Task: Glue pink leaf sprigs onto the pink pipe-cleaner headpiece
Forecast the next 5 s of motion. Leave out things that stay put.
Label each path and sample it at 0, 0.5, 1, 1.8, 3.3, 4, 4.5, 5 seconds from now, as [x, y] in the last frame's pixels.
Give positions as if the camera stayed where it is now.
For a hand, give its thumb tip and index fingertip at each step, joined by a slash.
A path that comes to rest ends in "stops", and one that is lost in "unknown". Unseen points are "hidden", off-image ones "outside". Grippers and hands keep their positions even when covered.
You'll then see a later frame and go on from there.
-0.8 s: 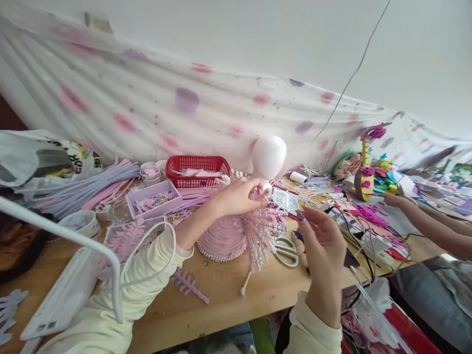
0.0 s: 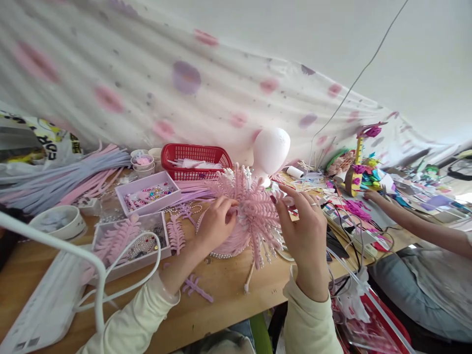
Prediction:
pink leaf sprig with blue gem: [271, 202] [266, 203] [265, 201] [266, 208] [219, 254] [221, 267] [223, 274] [221, 274]
blue hot glue gun: [305, 242] [305, 242] [305, 242] [305, 242] [308, 235] [297, 274] [289, 269] [291, 275]
left hand: [230, 213]/[239, 208] [234, 213]/[242, 207] [235, 219]/[244, 209] [236, 219]/[245, 208] [214, 265]/[218, 255] [215, 275]/[224, 275] [215, 280]/[227, 283] [209, 279]/[223, 283]
right hand: [279, 199]/[276, 187] [269, 201]/[264, 192] [268, 199]/[266, 188] [269, 210]/[274, 208] [303, 236]/[302, 242] [286, 284]/[282, 282] [270, 273]/[278, 285] [271, 281]/[278, 290]

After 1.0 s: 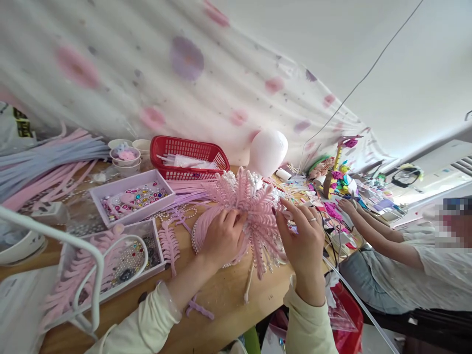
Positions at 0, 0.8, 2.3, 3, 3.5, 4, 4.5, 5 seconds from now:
pink leaf sprig with blue gem: [276, 212] [276, 220] [228, 273] [236, 293] [241, 303] [239, 304] [240, 306] [240, 302]
blue hot glue gun: [294, 243] [294, 243] [299, 238] [317, 296] [307, 290] [311, 297] stops
left hand: [237, 227]/[246, 216] [239, 228]/[248, 215] [222, 284]/[228, 275] [231, 304]/[241, 303] [233, 311]/[249, 316] [225, 309]/[244, 316] [232, 319]/[245, 318] [231, 314]/[242, 315]
right hand: [279, 211]/[276, 199] [280, 223]/[285, 221] [296, 240]/[293, 245] [317, 316]/[299, 303] [295, 300]/[295, 307] [297, 310]/[295, 312] [296, 304]/[295, 309] [300, 308]/[295, 309]

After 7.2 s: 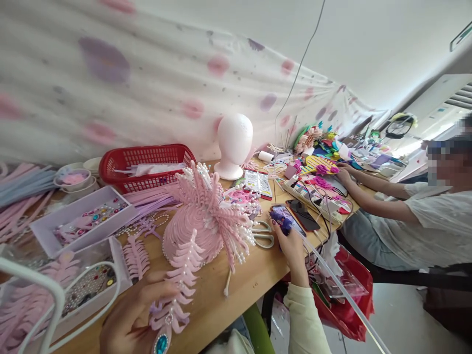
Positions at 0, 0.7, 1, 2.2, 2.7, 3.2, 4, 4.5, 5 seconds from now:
pink leaf sprig with blue gem: [179, 287] [187, 256] [189, 247] [229, 200] [240, 192] [234, 217] [217, 204] [210, 203] [215, 200]
blue hot glue gun: [284, 222] [269, 236] stops
left hand: [174, 302]/[176, 293] [181, 273]/[197, 261] [181, 261]/[196, 245] [174, 261]/[189, 250] [176, 265]/[180, 266] [175, 261]/[187, 262] [192, 256]/[189, 242] [186, 262]/[191, 255] [182, 246]/[193, 235]
right hand: [274, 220]/[274, 223] [204, 292]/[173, 282] [218, 267]/[189, 267] [232, 201]/[246, 188] [242, 190]/[266, 178] [239, 227]/[251, 217] [224, 204]/[227, 192] [218, 203]/[217, 190] [223, 201]/[224, 190]

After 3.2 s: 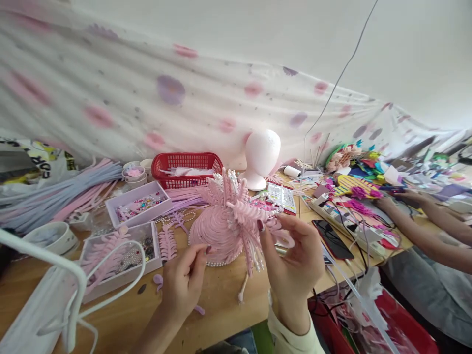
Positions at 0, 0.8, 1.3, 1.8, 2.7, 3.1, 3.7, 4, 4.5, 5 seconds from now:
pink leaf sprig with blue gem: [260, 218] [243, 206] [237, 205] [241, 203] [245, 203] [245, 202] stops
left hand: [204, 248]/[212, 253] [216, 249]/[215, 236] [212, 253]/[217, 247] [208, 239]/[219, 231] [232, 229]/[234, 212] [231, 232]/[234, 213] stops
right hand: [263, 228]/[276, 220] [250, 207]/[254, 196] [244, 206]/[245, 195] [249, 205]/[251, 196] [251, 205]/[251, 195] [249, 202]/[254, 194] [255, 199]/[266, 206] [256, 200]/[266, 205] [255, 200]/[264, 207] [255, 199]/[262, 206]

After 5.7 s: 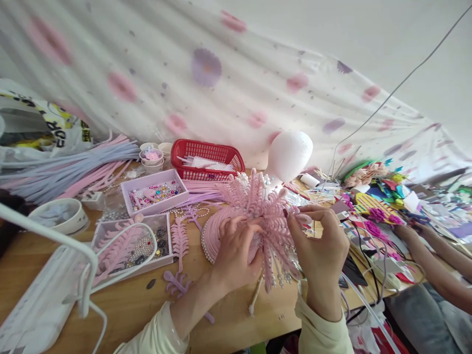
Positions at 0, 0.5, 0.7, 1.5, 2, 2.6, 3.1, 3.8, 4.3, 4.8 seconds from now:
left hand: [256, 249]/[262, 235] [246, 231]/[253, 220] [246, 229]/[258, 218] [245, 229]/[254, 219] [245, 228]/[255, 218] [245, 229]/[257, 217] [245, 228]/[256, 219] [245, 228]/[254, 218] [245, 227]/[244, 226] [250, 223]/[248, 229]
right hand: [291, 212]/[299, 222] [287, 211]/[295, 218] [283, 211]/[293, 212] [276, 214]/[289, 207] [274, 215]/[288, 208] [275, 214]/[285, 209] stops

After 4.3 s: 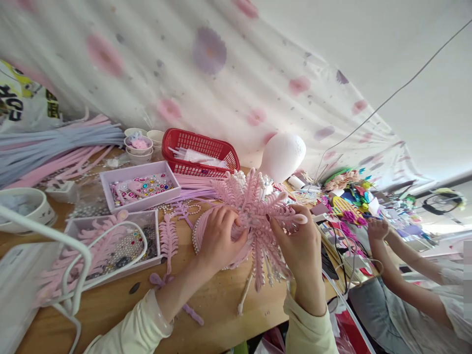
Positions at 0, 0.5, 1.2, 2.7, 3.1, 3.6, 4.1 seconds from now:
pink pipe-cleaner headpiece with pearls: [243, 223] [244, 223] [243, 223] [251, 230] [247, 227] stops
pink leaf sprig with blue gem: [280, 217] [280, 218] [280, 218] [298, 231] [292, 228] [288, 222] [285, 222]
left hand: [240, 227]/[240, 227] [246, 224]/[244, 230] [243, 227]/[249, 218] [243, 227]/[246, 228] [244, 230]/[251, 218] [245, 234]/[259, 219] [245, 237]/[258, 219]
right hand: [273, 217]/[282, 212] [273, 217]/[281, 215] [273, 217]/[279, 214] [299, 223]/[296, 227] [291, 222]/[292, 220] [288, 222]/[291, 218] [284, 220]/[287, 215]

